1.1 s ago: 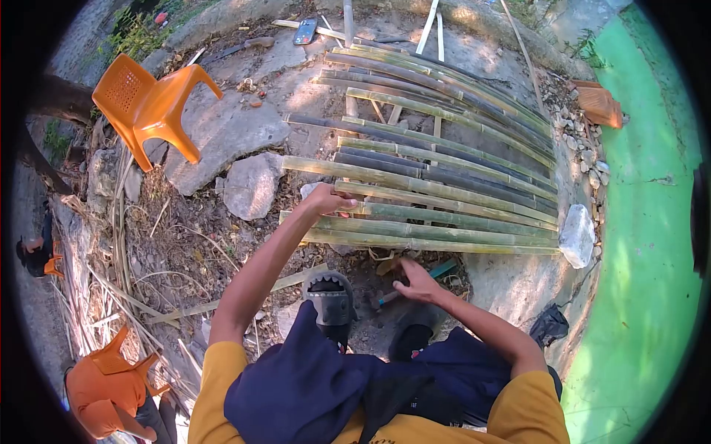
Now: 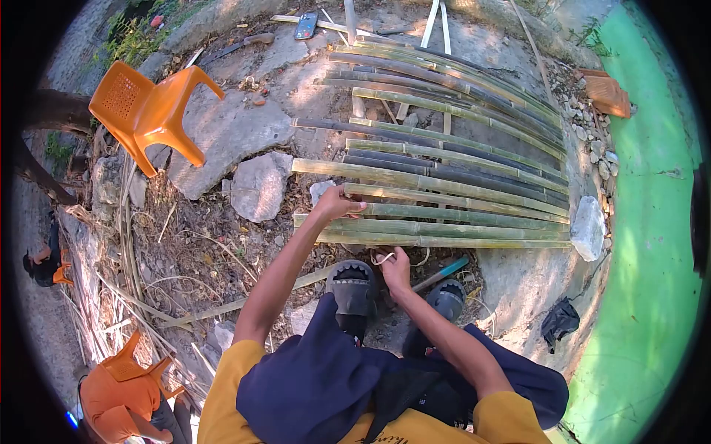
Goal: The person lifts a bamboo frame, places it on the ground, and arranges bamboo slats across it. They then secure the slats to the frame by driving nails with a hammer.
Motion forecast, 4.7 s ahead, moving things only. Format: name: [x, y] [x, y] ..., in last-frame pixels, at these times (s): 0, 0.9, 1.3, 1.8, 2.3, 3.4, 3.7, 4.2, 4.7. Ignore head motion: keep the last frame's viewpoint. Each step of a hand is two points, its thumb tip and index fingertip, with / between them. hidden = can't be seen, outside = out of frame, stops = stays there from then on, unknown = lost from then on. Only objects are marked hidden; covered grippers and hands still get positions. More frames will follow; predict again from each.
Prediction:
hammer with teal grip: [428, 281] [428, 281] [428, 281] [428, 281] [425, 283] [395, 242] [400, 236] [387, 237] [399, 247]
left hand: [365, 203]/[361, 197] [360, 204]/[356, 200] [357, 213]/[357, 200] [352, 227]/[354, 201] [349, 223]/[353, 203] stops
right hand: [378, 253]/[380, 243] [400, 215]/[400, 202] [384, 229]/[385, 202] [388, 226]/[386, 205] [429, 282]/[426, 275] [392, 262]/[393, 254] [391, 256]/[393, 249] [388, 255]/[388, 252] [393, 259]/[394, 255]

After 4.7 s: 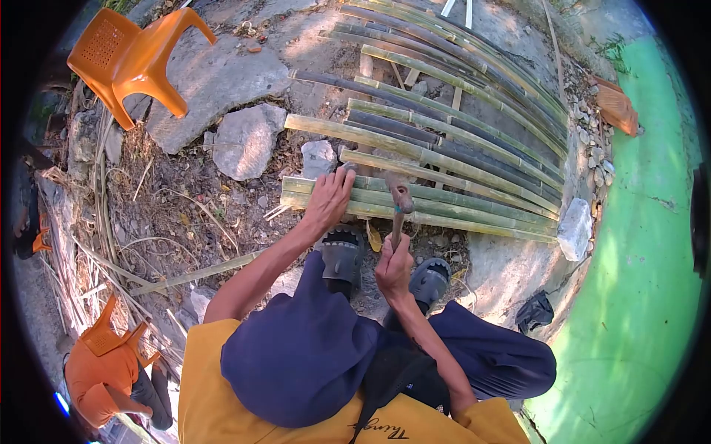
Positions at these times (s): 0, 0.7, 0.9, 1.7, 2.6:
hammer with teal grip: [398, 224] [402, 221] [412, 182] [401, 209] [400, 198]
green bamboo slat: [451, 199] [450, 199] [453, 199] [438, 196] [437, 195]
left hand: [342, 188]/[349, 169] [343, 188]/[349, 168] [342, 189]/[348, 167] [338, 198]/[343, 172] [336, 211]/[343, 174]
right hand: [389, 236]/[390, 231] [393, 235]/[395, 228] [409, 199]/[410, 187] [413, 217]/[410, 205] [410, 211]/[410, 203]

